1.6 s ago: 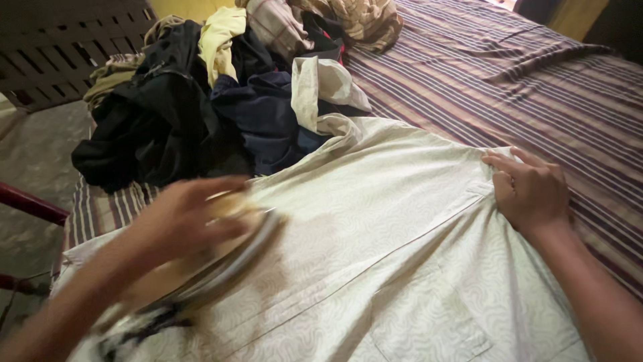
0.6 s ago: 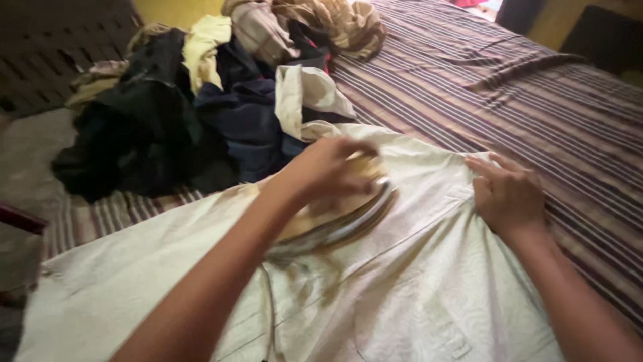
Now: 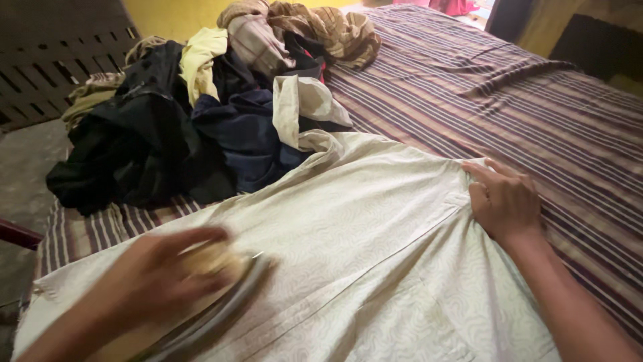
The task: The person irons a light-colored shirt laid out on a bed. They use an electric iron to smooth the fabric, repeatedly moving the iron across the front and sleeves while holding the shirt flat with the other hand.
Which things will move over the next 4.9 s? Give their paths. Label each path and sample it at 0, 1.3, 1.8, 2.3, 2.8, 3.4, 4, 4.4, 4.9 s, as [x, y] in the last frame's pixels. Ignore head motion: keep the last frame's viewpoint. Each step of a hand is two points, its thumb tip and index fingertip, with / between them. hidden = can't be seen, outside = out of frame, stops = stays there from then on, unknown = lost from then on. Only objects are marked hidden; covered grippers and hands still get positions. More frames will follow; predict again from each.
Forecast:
cream electric iron: [201, 307] [200, 317] [303, 244] [199, 330] outside outside outside [433, 276] outside
left hand: [229, 282]/[224, 244] [217, 297]/[215, 258] [346, 211]/[340, 169] [242, 301]/[247, 252] outside outside outside/[400, 334] [501, 249]/[499, 206] outside/[366, 335]
right hand: [477, 182]/[464, 165] [479, 179]/[476, 154] [453, 216]/[469, 209] outside outside outside [527, 332]/[524, 276] [533, 335]/[532, 272] [529, 336]/[534, 271]

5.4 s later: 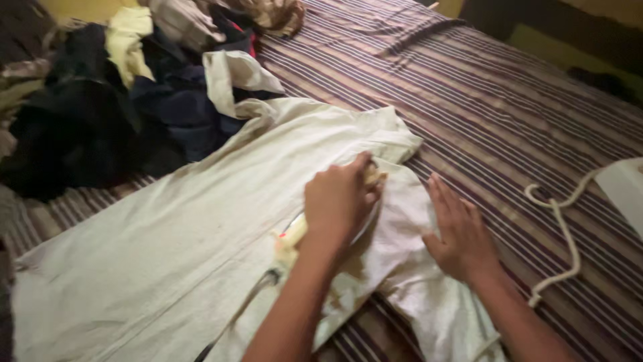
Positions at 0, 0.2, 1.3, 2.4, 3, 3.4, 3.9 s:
cream electric iron: [332, 221] [316, 238] [295, 255] [357, 198] [270, 320] [367, 204] [309, 271]
left hand: [371, 190]/[366, 156] [357, 198]/[346, 167] [348, 222]/[337, 201] [401, 172]/[391, 152] [305, 307]/[293, 261] [410, 177]/[407, 151] [357, 245]/[353, 218]
right hand: [425, 234]/[433, 180] [427, 233]/[421, 188] [423, 230]/[429, 184] [430, 228]/[443, 179] [430, 224]/[440, 178] [423, 221]/[443, 174] [422, 223]/[447, 172]

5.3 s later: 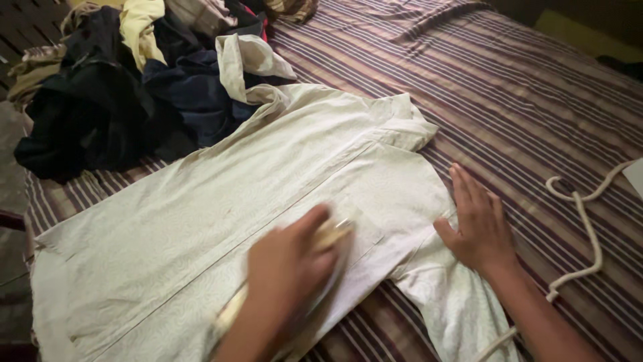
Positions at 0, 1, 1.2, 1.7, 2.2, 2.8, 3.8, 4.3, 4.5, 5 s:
cream electric iron: [296, 277] [374, 176] [339, 206] [170, 326] [360, 214] [226, 342] [340, 229] [226, 351] [291, 307] [370, 205]
left hand: [338, 244]/[327, 215] [412, 141]/[409, 128] [377, 168]/[375, 148] [187, 310]/[171, 277] [405, 191]/[400, 162] [250, 325]/[245, 288] [394, 197]/[388, 170] [225, 356]/[221, 313] [318, 286]/[304, 240] [417, 180]/[416, 147]
right hand: [439, 219]/[458, 167] [439, 215]/[456, 167] [441, 217]/[456, 167] [441, 217]/[457, 168] [447, 217]/[460, 164] [449, 214]/[461, 165] [451, 211]/[460, 163] stops

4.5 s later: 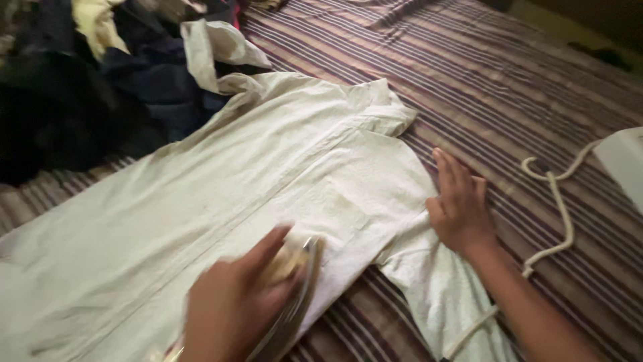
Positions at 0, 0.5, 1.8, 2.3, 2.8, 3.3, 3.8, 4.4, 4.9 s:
cream electric iron: [271, 302] [351, 194] [366, 179] [236, 304] [348, 174] [195, 265] [196, 267] [173, 205] [97, 197]
left hand: [299, 279]/[284, 233] [397, 167]/[396, 134] [410, 149]/[410, 118] [269, 290]/[254, 244] [391, 147]/[387, 118] [211, 208]/[197, 185] [216, 215]/[196, 187] [181, 152]/[168, 132] [113, 138]/[95, 123]
right hand: [432, 197]/[439, 151] [435, 200]/[445, 152] [436, 197]/[448, 149] [428, 199]/[428, 154] [435, 200]/[430, 155] [439, 204]/[422, 172] [434, 206]/[422, 172] [436, 206]/[422, 172] [437, 202]/[425, 168]

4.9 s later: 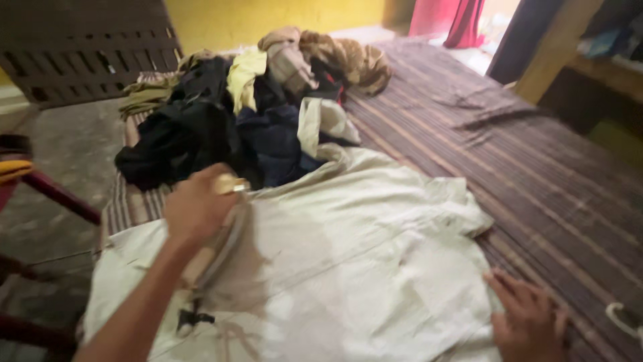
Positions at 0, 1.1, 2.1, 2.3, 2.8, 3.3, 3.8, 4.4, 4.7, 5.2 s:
cream electric iron: [211, 236] [385, 193] [384, 192] [382, 205] [260, 255] [386, 212] [217, 259] [146, 280] [209, 277] [459, 344]
left hand: [238, 193]/[227, 177] [415, 190]/[422, 164] [413, 179]/[413, 149] [417, 199]/[423, 169] [289, 218]/[274, 191] [423, 186]/[416, 167] [237, 217]/[220, 193] [177, 235]/[156, 213] [246, 256]/[231, 215] [506, 307]/[516, 240]
right hand: [502, 319]/[492, 279] [504, 326]/[495, 277] [503, 328]/[496, 281] [506, 326]/[497, 281] [506, 327]/[498, 280] [508, 331]/[496, 283] [504, 327]/[494, 284] [516, 315]/[502, 274] outside outside

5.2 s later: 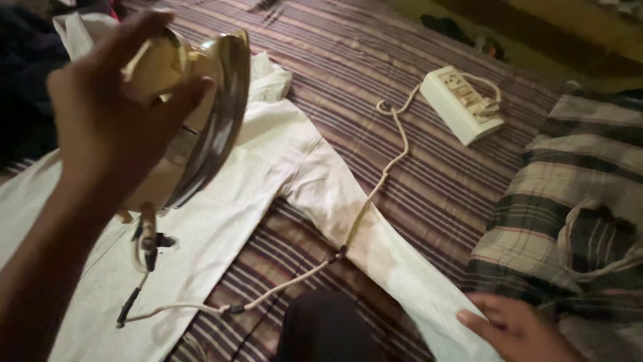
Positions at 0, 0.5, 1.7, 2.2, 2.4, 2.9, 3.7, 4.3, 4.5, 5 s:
cream electric iron: [186, 121] [166, 105] [309, 183] [301, 193] [310, 205] [301, 241] [326, 192] [314, 176] [309, 218] [289, 167]
left hand: [205, 79]/[168, 13] [192, 67]/outside [352, 196]/[338, 155] [334, 217]/[311, 189] [335, 231]/[324, 199] [314, 288]/[306, 245] [352, 231]/[335, 199] [340, 191]/[325, 166] [328, 246]/[323, 210] [317, 189]/[305, 160]
right hand: [459, 312]/[465, 305] [336, 285]/[320, 253] [392, 326]/[391, 293] [382, 340]/[386, 312] [394, 332]/[394, 300] [393, 273]/[396, 272] [395, 313]/[404, 299] [404, 298]/[399, 278] [405, 301]/[397, 282] [409, 298]/[404, 276]

